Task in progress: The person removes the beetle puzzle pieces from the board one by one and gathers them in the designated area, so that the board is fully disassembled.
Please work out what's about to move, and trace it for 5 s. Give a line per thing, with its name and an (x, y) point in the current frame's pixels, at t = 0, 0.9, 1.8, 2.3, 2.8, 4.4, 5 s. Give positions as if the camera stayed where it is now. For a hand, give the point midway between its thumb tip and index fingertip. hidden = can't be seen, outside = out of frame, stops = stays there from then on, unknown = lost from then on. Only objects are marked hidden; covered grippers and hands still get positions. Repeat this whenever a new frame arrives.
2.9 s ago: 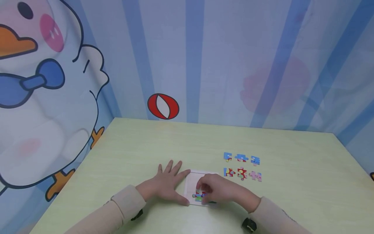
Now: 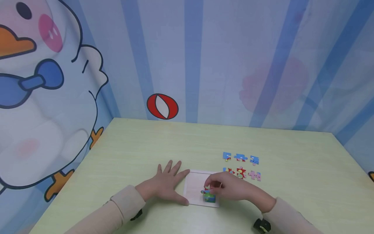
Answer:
green and red edge puzzle piece: (208, 194) (236, 188) (245, 191) (244, 191) (244, 192) hidden hidden
right hand: (205, 185) (234, 181) (238, 184) (238, 183) (237, 183) (205, 189) (205, 191)

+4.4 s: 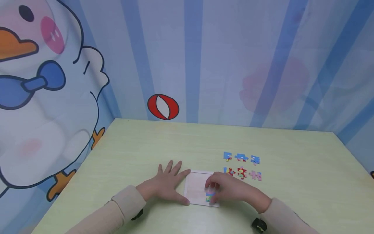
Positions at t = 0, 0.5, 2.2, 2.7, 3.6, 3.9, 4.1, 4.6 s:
blue, green and pink corner puzzle piece: (210, 197) (210, 197) (211, 196) (212, 195) (248, 191) (259, 192) (262, 193) hidden
right hand: (205, 189) (206, 191) (207, 189) (209, 187) (242, 183) (251, 184) (254, 185) unknown

